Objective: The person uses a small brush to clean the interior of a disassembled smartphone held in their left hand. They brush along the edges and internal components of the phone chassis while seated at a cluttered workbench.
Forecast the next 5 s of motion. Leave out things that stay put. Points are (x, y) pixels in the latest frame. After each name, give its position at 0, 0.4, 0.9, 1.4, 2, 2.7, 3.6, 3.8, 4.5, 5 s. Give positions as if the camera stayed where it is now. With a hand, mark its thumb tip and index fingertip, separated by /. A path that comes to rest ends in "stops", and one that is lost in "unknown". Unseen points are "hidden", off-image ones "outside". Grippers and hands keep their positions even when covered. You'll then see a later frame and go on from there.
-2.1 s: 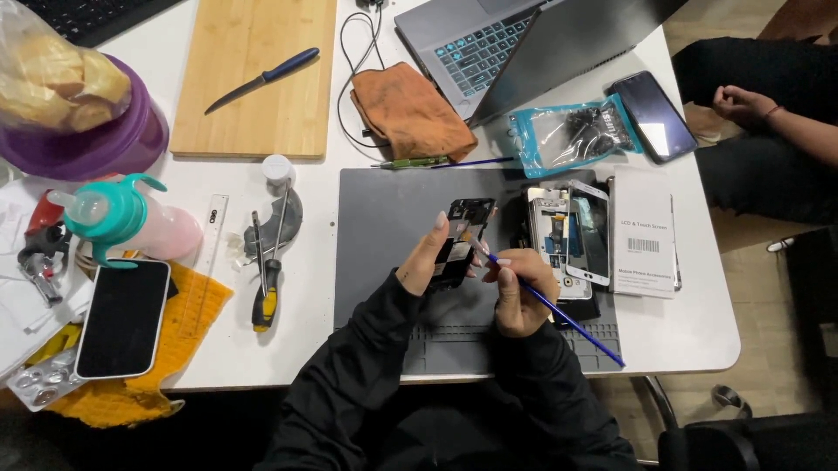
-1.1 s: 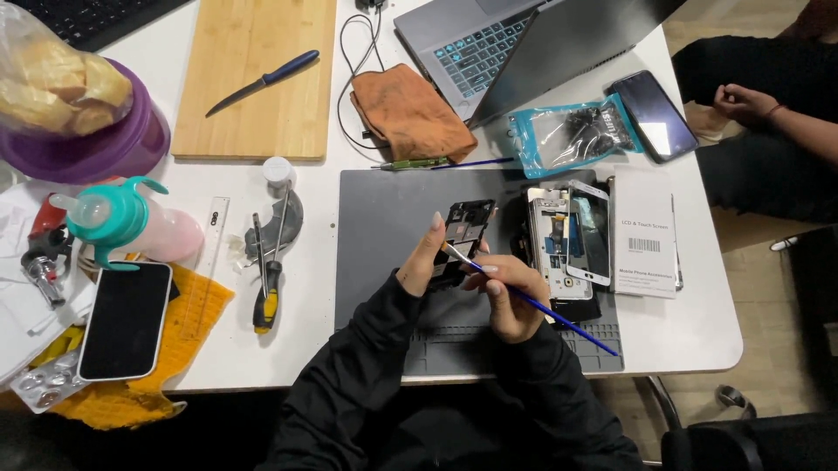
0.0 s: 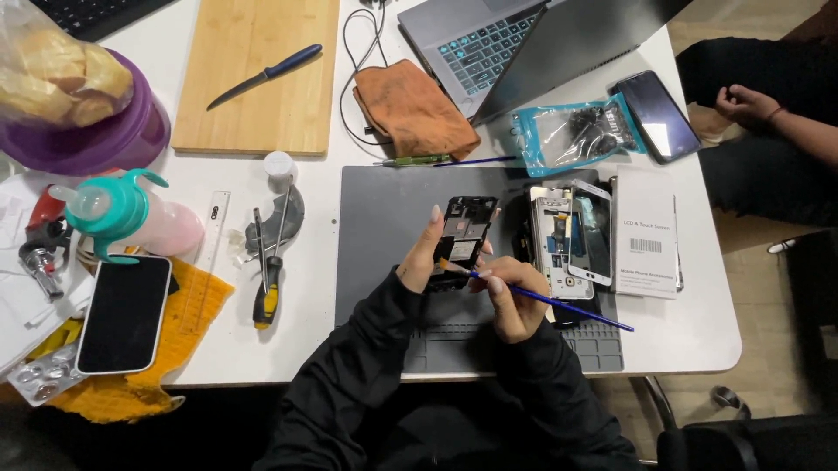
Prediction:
black smartphone chassis: (462, 241) (459, 241) (451, 240) (451, 244) (453, 243) (452, 239) (452, 235) (450, 234) (446, 229) (445, 227)
small blue-handled brush: (537, 297) (531, 301) (512, 305) (520, 311) (520, 314) (530, 314) (542, 313) (526, 310) (513, 318) (516, 328)
left hand: (445, 228)/(488, 247) (425, 199)/(498, 239) (415, 194)/(490, 233) (419, 202)/(486, 235) (419, 200)/(487, 240) (423, 196)/(489, 229) (417, 202)/(487, 232) (418, 202)/(485, 230) (412, 193)/(482, 223) (410, 188)/(479, 220)
right hand: (490, 278)/(480, 274) (484, 283)/(474, 278) (466, 283)/(459, 277) (483, 286)/(475, 278) (486, 284)/(481, 276) (503, 279)/(500, 271) (503, 268)/(498, 277) (489, 261)/(486, 276) (478, 275)/(478, 293) (473, 287)/(476, 298)

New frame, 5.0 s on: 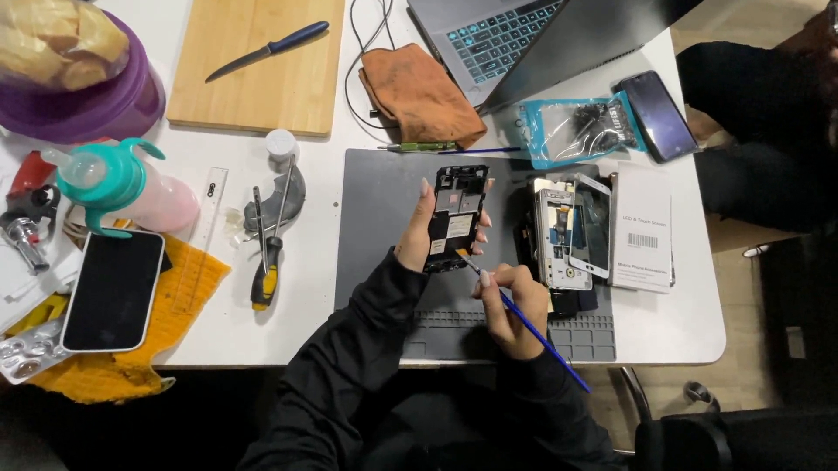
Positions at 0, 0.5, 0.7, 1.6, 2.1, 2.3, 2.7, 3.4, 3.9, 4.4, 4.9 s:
small blue-handled brush: (524, 319) (525, 318) (513, 313) (516, 282) (514, 281) (524, 284) (528, 279) (526, 271) (526, 276) (532, 283) (524, 281)
left hand: (423, 176)/(490, 211) (429, 186)/(491, 223) (424, 177)/(493, 223) (423, 176)/(492, 210) (418, 184)/(488, 210) (423, 186)/(480, 207) (425, 185)/(482, 207) (415, 169)/(481, 209) (413, 164)/(478, 204) (411, 169)/(476, 198) (423, 173)/(479, 207)
right hand: (482, 278)/(484, 288) (487, 274)/(483, 283) (466, 275)/(474, 288) (469, 263)/(468, 259) (461, 270)/(465, 272) (472, 264)/(479, 272) (471, 257)/(477, 273) (484, 240)/(485, 268) (486, 240)/(486, 265) (496, 241)/(494, 273) (483, 241)/(494, 269)

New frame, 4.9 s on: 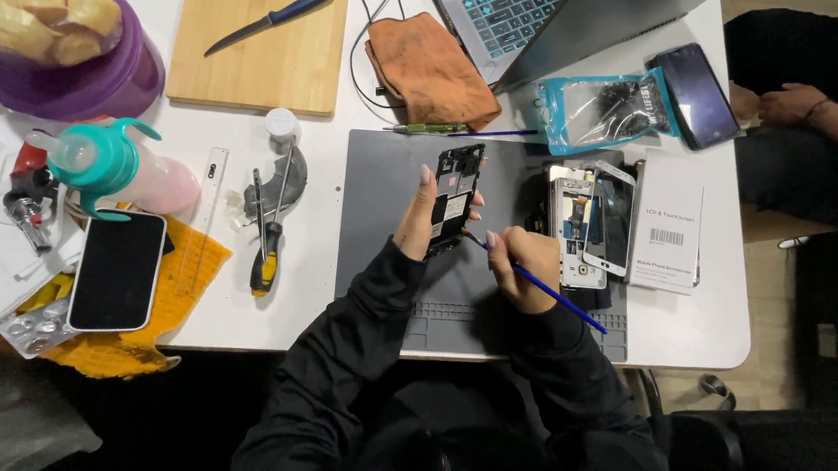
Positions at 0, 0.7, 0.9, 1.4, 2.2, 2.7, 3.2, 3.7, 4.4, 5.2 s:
black smartphone chassis: (453, 199) (466, 203) (464, 205) (458, 200) (428, 186) (417, 183) stops
small blue-handled brush: (533, 279) (557, 254) (536, 267) (532, 263) (558, 268) (540, 276) (513, 286) (510, 275) (526, 274) (523, 285)
left hand: (426, 158)/(488, 196) (438, 187)/(488, 204) (436, 185)/(488, 200) (419, 177)/(485, 189) (375, 159)/(459, 148) (357, 166)/(444, 145) (352, 168)/(439, 143) (361, 165)/(445, 146) (362, 166)/(441, 145) (356, 164)/(438, 145)
right hand: (490, 233)/(501, 263) (504, 225)/(500, 261) (493, 229)/(494, 263) (484, 244)/(485, 276) (521, 232)/(509, 251) (502, 236)/(494, 254) (470, 246)/(474, 261) (458, 266)/(463, 257) (464, 262)/(461, 258) (461, 268)/(458, 263)

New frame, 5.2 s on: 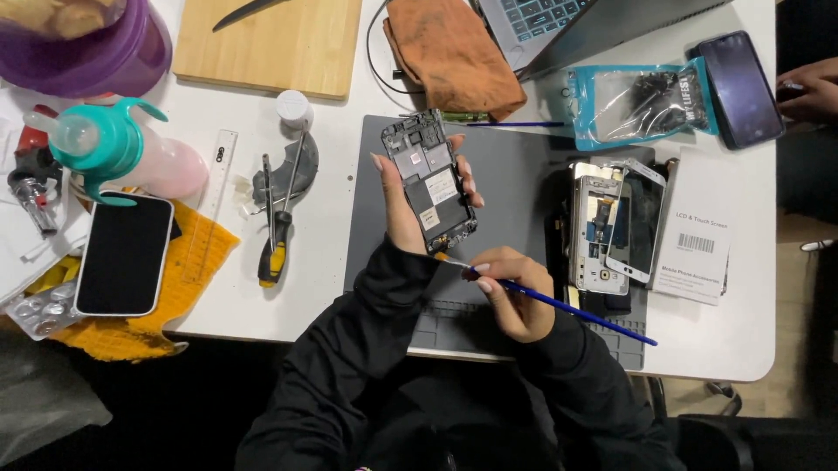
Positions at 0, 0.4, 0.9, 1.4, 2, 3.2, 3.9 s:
black smartphone chassis: (429, 181) (432, 182) (432, 182) (432, 183) (443, 186) stops
left hand: (371, 158)/(459, 140) (377, 161)/(463, 142) (378, 162)/(465, 144) (377, 162)/(466, 144) (392, 166)/(481, 153) (401, 170)/(492, 159) (399, 165)/(492, 158)

